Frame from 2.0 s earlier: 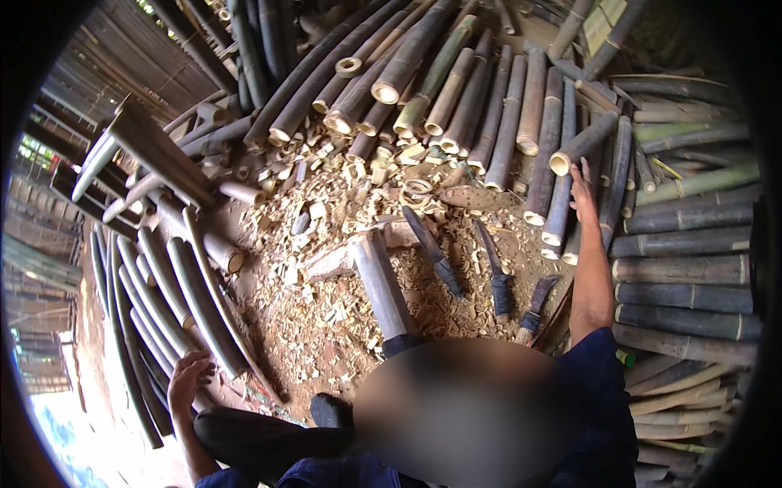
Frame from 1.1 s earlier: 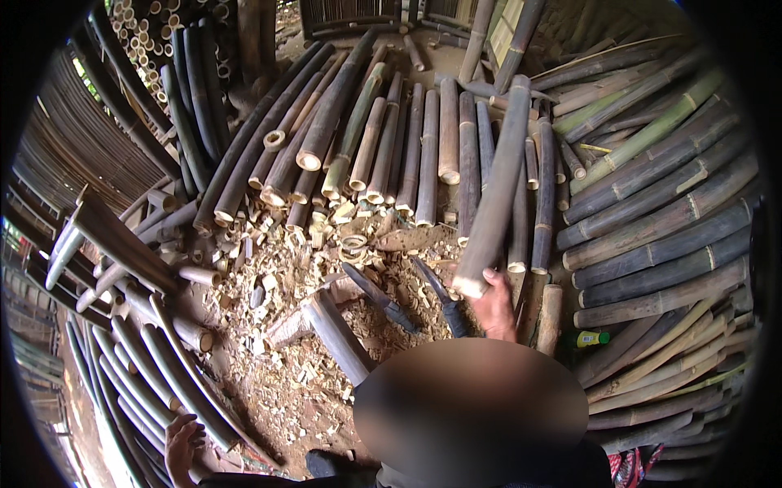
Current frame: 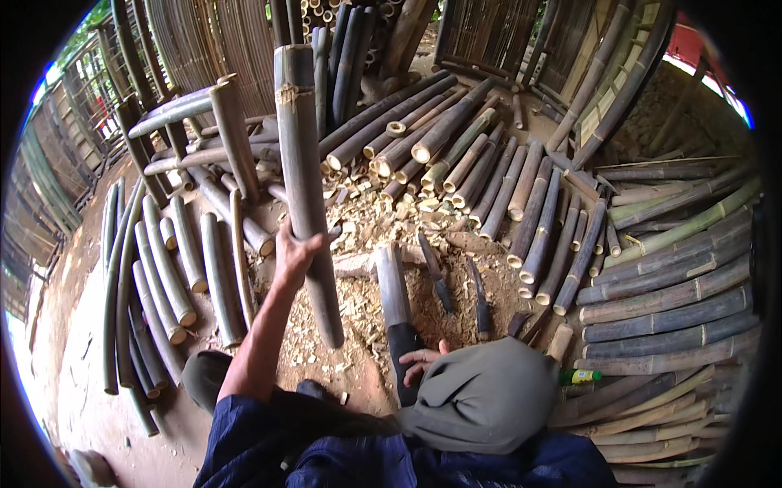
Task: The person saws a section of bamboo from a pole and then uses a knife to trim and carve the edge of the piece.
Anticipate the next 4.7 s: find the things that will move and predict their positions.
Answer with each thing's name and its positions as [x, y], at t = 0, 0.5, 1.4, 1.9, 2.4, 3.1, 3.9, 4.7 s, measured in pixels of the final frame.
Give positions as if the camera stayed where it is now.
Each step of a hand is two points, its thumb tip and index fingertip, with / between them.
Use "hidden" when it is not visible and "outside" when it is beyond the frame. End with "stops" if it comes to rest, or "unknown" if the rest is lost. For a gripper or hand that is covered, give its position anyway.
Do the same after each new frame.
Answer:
gray-brown bamboo section: [305, 195] [311, 207] [425, 139] [481, 231] [442, 219] [445, 217] [449, 219] [274, 274]
long knife with black handle: [435, 271] [435, 271] [442, 279] [455, 258] [435, 254] [453, 290] [470, 306] [445, 283]
left hand: [332, 235]/[317, 218] [331, 244]/[319, 227] [406, 230]/[383, 195] [492, 257]/[486, 199] [460, 216]/[455, 194] [463, 213]/[456, 195] [466, 225]/[455, 189] [319, 312]/[303, 316]
right hand: [446, 334]/[397, 361] [449, 338]/[415, 371] [435, 294]/[443, 286] [446, 297]/[452, 280] [444, 292]/[449, 276] [443, 251]/[444, 240] [468, 266]/[471, 265] [448, 288]/[444, 295]

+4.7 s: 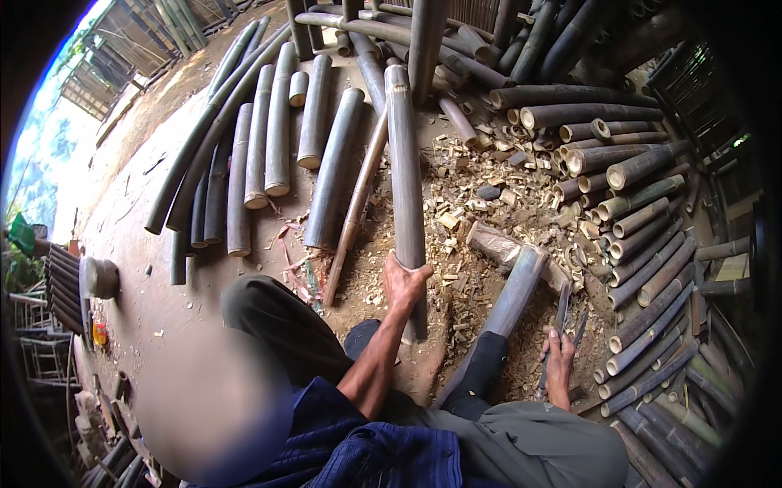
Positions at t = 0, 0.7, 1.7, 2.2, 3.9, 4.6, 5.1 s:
gray-brown bamboo section: [407, 201] [530, 220] [604, 255] [690, 431] [707, 388] [700, 402] [700, 402]
long knife with black handle: [558, 323] [551, 303] stops
dark blue-gray bamboo section: [659, 379] [659, 379] [659, 379] [659, 379] [659, 379] [673, 362] [660, 359]
left hand: [429, 269]/[408, 259] [496, 273]/[502, 254] [538, 241]/[539, 197] [335, 136]/[332, 137] [298, 197]/[301, 191] [299, 185]/[302, 188] [294, 183]/[293, 192]
right hand: [556, 329]/[547, 331] [490, 330]/[492, 298] [525, 355]/[526, 329] [613, 404]/[608, 411] [646, 395]/[649, 404] [622, 400]/[630, 395] [609, 397]/[605, 400]

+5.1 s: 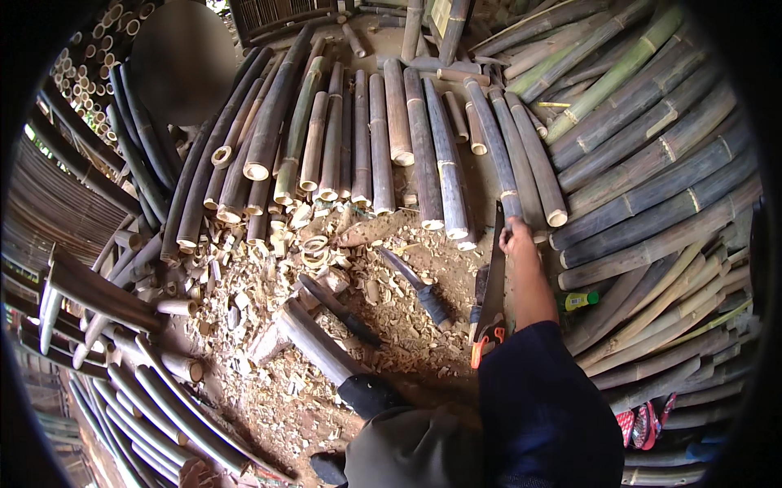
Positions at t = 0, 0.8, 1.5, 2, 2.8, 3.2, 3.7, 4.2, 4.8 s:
long knife with black handle: [340, 310] [340, 310] [340, 310] [340, 310] [340, 310] [340, 310] [333, 293] [356, 309] [335, 274]
light blue-gray bamboo section: [445, 156] [445, 156] [483, 140] [470, 152] stops
purplish-brown bamboo section: [422, 146] [422, 146] [422, 146] [422, 146] [386, 133] [232, 324] [224, 351] [218, 361] [273, 342]
left hand: [195, 458]/[203, 460] [201, 467]/[199, 461] [205, 460]/[203, 454] [198, 468]/[198, 462] [198, 400]/[190, 389] [247, 317]/[255, 313] [234, 352]/[241, 342] [254, 360]/[233, 354] [366, 303]/[325, 265]
right hand: [515, 218]/[517, 223] [486, 210]/[496, 217] [484, 207]/[506, 192] [415, 191]/[443, 177] [400, 258]/[410, 229] [307, 423]/[299, 380] [335, 320]/[342, 310] [344, 311]/[349, 306] [356, 309]/[356, 315]

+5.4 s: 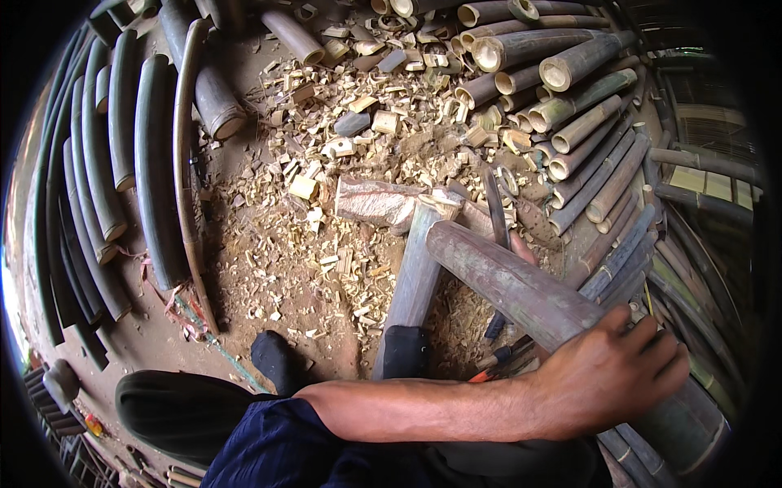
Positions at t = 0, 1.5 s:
long knife with black handle: [500, 232] [432, 223]
purplish-brown bamboo section: [562, 317] [263, 202]
left hand: [644, 387]/[666, 358] [399, 271]/[404, 232]
right hand: [503, 240]/[485, 244] [435, 262]/[442, 230]

